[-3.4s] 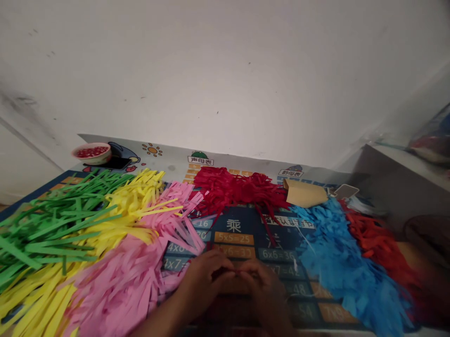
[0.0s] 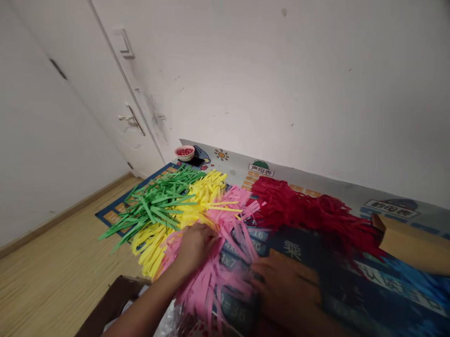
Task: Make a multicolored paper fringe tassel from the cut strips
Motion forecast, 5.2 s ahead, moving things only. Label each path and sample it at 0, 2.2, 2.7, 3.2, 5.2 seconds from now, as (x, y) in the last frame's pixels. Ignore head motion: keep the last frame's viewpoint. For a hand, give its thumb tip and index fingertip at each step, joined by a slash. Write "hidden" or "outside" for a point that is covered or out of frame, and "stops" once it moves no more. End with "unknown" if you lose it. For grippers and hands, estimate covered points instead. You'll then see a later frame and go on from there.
pink fringed paper sheet: (211, 245) hidden hidden (282, 266) (295, 274)

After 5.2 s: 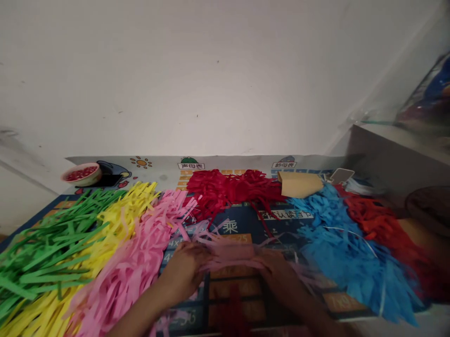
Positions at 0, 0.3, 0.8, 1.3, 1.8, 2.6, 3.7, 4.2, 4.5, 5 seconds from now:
pink fringed paper sheet: (232, 253) (236, 254) (239, 252) (239, 252) (243, 251) (247, 253) (237, 251) (241, 250) (242, 248) (242, 247)
left hand: (206, 270)/(217, 262) (226, 255)/(226, 261) (227, 244)/(223, 249) (227, 243)/(224, 242) (233, 269)/(233, 255) (234, 258)/(232, 253) (222, 256)/(227, 257) (226, 246)/(225, 252) (227, 244)/(224, 250) (235, 256)/(232, 254)
right hand: (260, 265)/(250, 263) (258, 255)/(254, 258) (254, 248)/(260, 258) (259, 246)/(263, 254) (262, 268)/(250, 254) (264, 263)/(255, 251) (256, 255)/(251, 254) (259, 247)/(260, 254) (258, 244)/(264, 252) (252, 252)/(252, 254)

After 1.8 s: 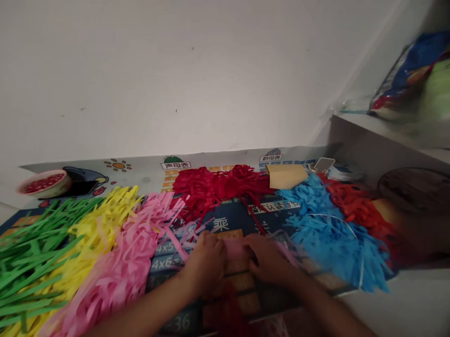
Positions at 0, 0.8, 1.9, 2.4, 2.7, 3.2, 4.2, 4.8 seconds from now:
pink fringed paper sheet: (235, 249) (239, 250) (228, 249) (233, 248) (233, 246) (234, 245) (233, 242) (227, 236)
left hand: (226, 268)/(225, 254) (226, 257)/(223, 252) (214, 257)/(218, 257) (217, 247)/(216, 252) (218, 244)/(216, 250) (227, 255)/(223, 253) (218, 243)/(220, 245) (222, 241)/(225, 246)
right hand: (253, 263)/(241, 251) (256, 258)/(246, 247) (248, 251)/(242, 251) (250, 243)/(251, 249) (249, 240)/(255, 247) (244, 248)/(244, 251) (247, 238)/(247, 239) (234, 241)/(234, 241)

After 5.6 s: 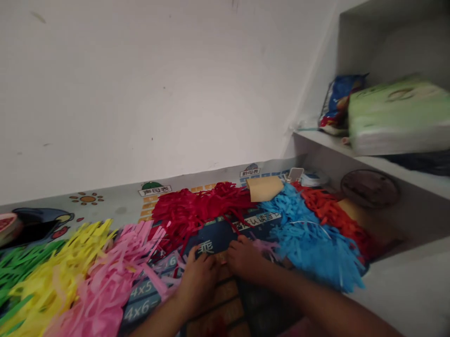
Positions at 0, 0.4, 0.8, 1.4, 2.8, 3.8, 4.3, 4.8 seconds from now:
pink fringed paper sheet: (222, 259) (236, 303) (216, 334) (181, 313) outside (218, 332) (212, 329) (206, 327)
thin white tie: (320, 227) (320, 227) (320, 227) hidden hidden hidden (304, 214) (334, 221)
left hand: (215, 270)/(219, 269) (213, 301)/(230, 296) (209, 301)/(221, 297) (172, 289)/(178, 290) (209, 311)/(211, 308) (214, 317)/(220, 317) unknown
right hand: (229, 261)/(230, 264) (225, 291)/(233, 309) (213, 297)/(216, 290) (267, 222)/(261, 223) (213, 309)/(217, 297) (224, 307)/(221, 304) (298, 220)/(295, 221) (334, 203)/(329, 211)

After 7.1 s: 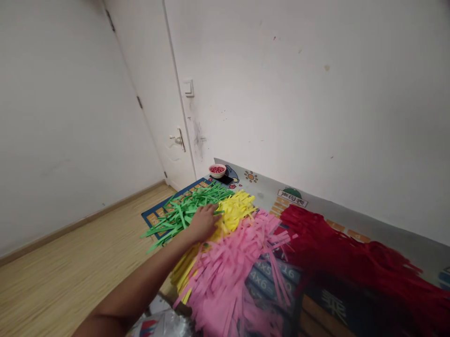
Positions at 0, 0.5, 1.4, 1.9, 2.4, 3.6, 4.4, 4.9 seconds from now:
yellow fringed paper sheet: (221, 221) (223, 225) (207, 223) (207, 224) (211, 223) (215, 225) stops
left hand: (216, 225)/(222, 221) (221, 225)/(223, 228) (193, 215)/(194, 216) (185, 213)/(186, 214) (204, 227)/(206, 222) (208, 227)/(205, 234) (218, 230)/(216, 232) (209, 224)/(211, 227)

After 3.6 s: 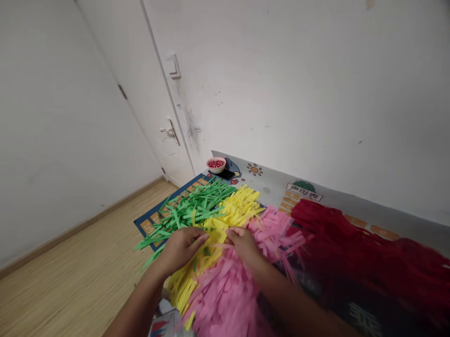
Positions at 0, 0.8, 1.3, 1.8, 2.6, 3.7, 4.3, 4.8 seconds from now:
yellow fringed paper sheet: (217, 234) (221, 232) (219, 232) (218, 232) (215, 234) (217, 222) (353, 271) outside
left hand: (209, 239)/(206, 246) (221, 238)/(218, 240) (210, 233)/(213, 234) (218, 240)/(217, 235) (216, 240)/(213, 246) (208, 198)/(209, 198) (349, 290)/(354, 295) outside

